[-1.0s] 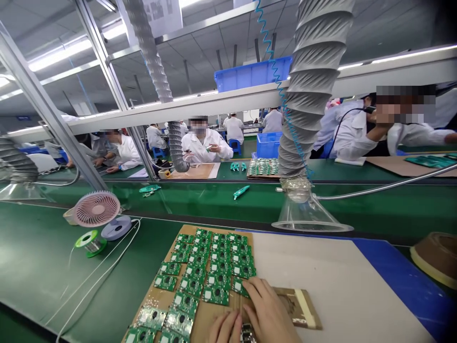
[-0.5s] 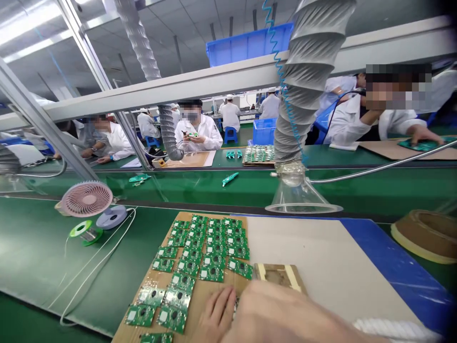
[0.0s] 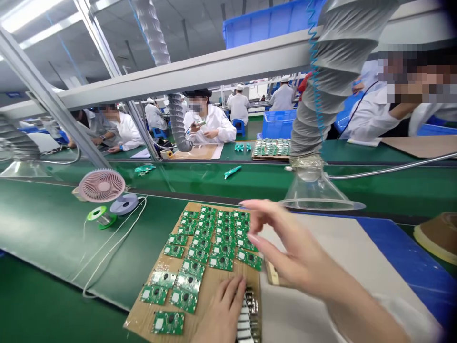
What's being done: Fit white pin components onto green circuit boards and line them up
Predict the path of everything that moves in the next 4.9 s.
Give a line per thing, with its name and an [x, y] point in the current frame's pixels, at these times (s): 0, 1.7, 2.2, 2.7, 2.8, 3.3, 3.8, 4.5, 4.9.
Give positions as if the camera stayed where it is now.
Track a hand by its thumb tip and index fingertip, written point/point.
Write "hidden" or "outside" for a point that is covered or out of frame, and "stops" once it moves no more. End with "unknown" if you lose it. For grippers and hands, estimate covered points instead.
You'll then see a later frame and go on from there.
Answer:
row of stacked circuit boards: hidden hidden hidden [245, 301] [244, 313] [244, 319] [245, 321] [244, 317] [245, 314]
green circuit board: [249, 258] hidden [244, 245] [244, 265] [248, 259] [255, 261] [257, 264] [243, 270] [241, 271]

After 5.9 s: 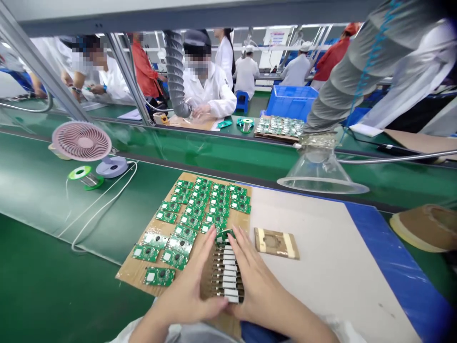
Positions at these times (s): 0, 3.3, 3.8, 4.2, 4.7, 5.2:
row of stacked circuit boards: [228, 272] [379, 221] [376, 225] [375, 226] [380, 222] [380, 222]
right hand: [234, 302]/[230, 238] [383, 242]/[374, 196] [399, 249]/[364, 199] [391, 248]/[368, 201] [341, 229]/[332, 208] [243, 210]/[247, 208]

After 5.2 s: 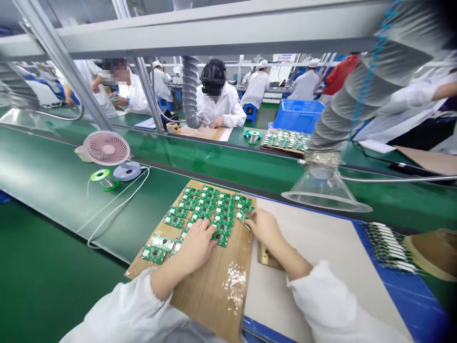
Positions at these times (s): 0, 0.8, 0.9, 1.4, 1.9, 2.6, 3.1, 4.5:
green circuit board: hidden [217, 231] [217, 231] [221, 240] hidden hidden hidden hidden
green circuit board: hidden hidden hidden hidden hidden [224, 211] [224, 211] [224, 228]
left hand: [214, 241]/[216, 237] [221, 260]/[221, 254] [222, 276]/[224, 255] [216, 266]/[221, 260] [218, 268]/[229, 252] [214, 259]/[225, 254] [218, 263]/[227, 240] [220, 279]/[225, 256]
right hand: [246, 220]/[250, 219] [222, 264]/[222, 259] [224, 268]/[223, 257] [224, 244]/[220, 236] [228, 223]/[232, 222] [228, 223]/[233, 223] [250, 209]/[253, 209] [227, 231]/[230, 232]

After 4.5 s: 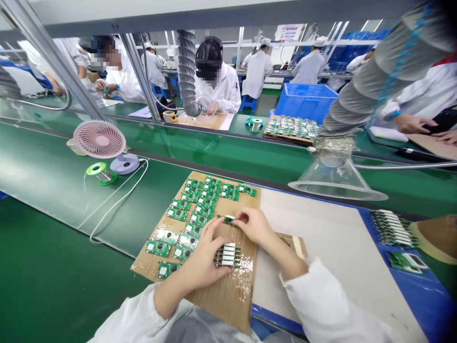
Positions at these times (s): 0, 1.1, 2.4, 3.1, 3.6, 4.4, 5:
green circuit board: [229, 195] [229, 218] hidden hidden hidden hidden hidden
green circuit board: [231, 189] [231, 189] [231, 228] hidden hidden hidden hidden
green circuit board: [248, 191] [248, 191] [248, 191] [248, 191] [252, 201] [231, 229] hidden
left hand: [227, 270]/[232, 247] [224, 273]/[233, 241] [222, 269]/[232, 233] [224, 275]/[232, 233] [220, 250]/[232, 235] [227, 266]/[223, 218] [229, 265]/[228, 223]
right hand: [232, 222]/[235, 223] [233, 222]/[231, 212] [236, 230]/[235, 228] [240, 231]/[245, 213] [249, 200]/[244, 193] [230, 226]/[227, 230] [238, 230]/[234, 217]

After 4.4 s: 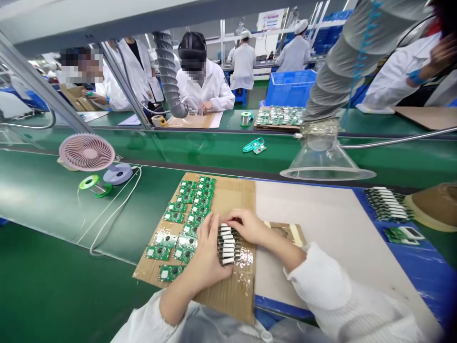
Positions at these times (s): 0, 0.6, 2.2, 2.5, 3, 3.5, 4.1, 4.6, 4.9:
row of stacked circuit boards: [228, 244] [227, 245] [299, 237] [421, 263] [411, 247] [412, 249] [400, 232] stops
left hand: [227, 262]/[218, 216] [229, 261]/[225, 220] [319, 255]/[336, 219] [444, 289]/[456, 247] [436, 273]/[419, 216] [455, 285]/[406, 215] [373, 339]/[360, 265] [183, 243]/[172, 225] [171, 270]/[174, 262]
right hand: [227, 222]/[224, 227] [232, 225]/[231, 213] [428, 228]/[424, 216] [435, 225]/[427, 214] outside/[428, 208] outside/[430, 206] outside/[427, 211] [305, 240]/[300, 231] [207, 261]/[204, 260]

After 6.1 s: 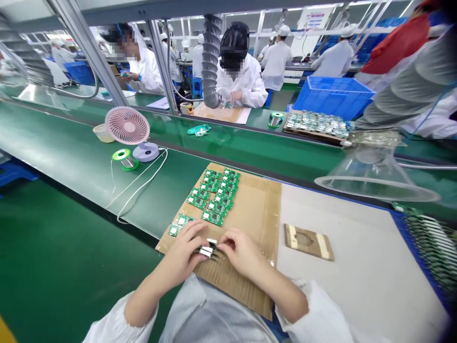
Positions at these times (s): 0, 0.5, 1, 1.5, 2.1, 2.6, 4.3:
row of stacked circuit boards: [206, 252] [207, 251] [210, 246] [211, 245] [212, 244] [213, 243] hidden
left hand: [203, 252]/[209, 251] [206, 254]/[212, 247] [207, 247]/[213, 243] [209, 252]/[215, 226] [213, 248]/[217, 235] [215, 252]/[219, 237] unknown
right hand: [220, 242]/[220, 247] [219, 227]/[218, 221] [222, 232]/[220, 229] [223, 217]/[222, 214] [225, 217]/[224, 208] [222, 214]/[220, 208] [223, 211]/[224, 205]

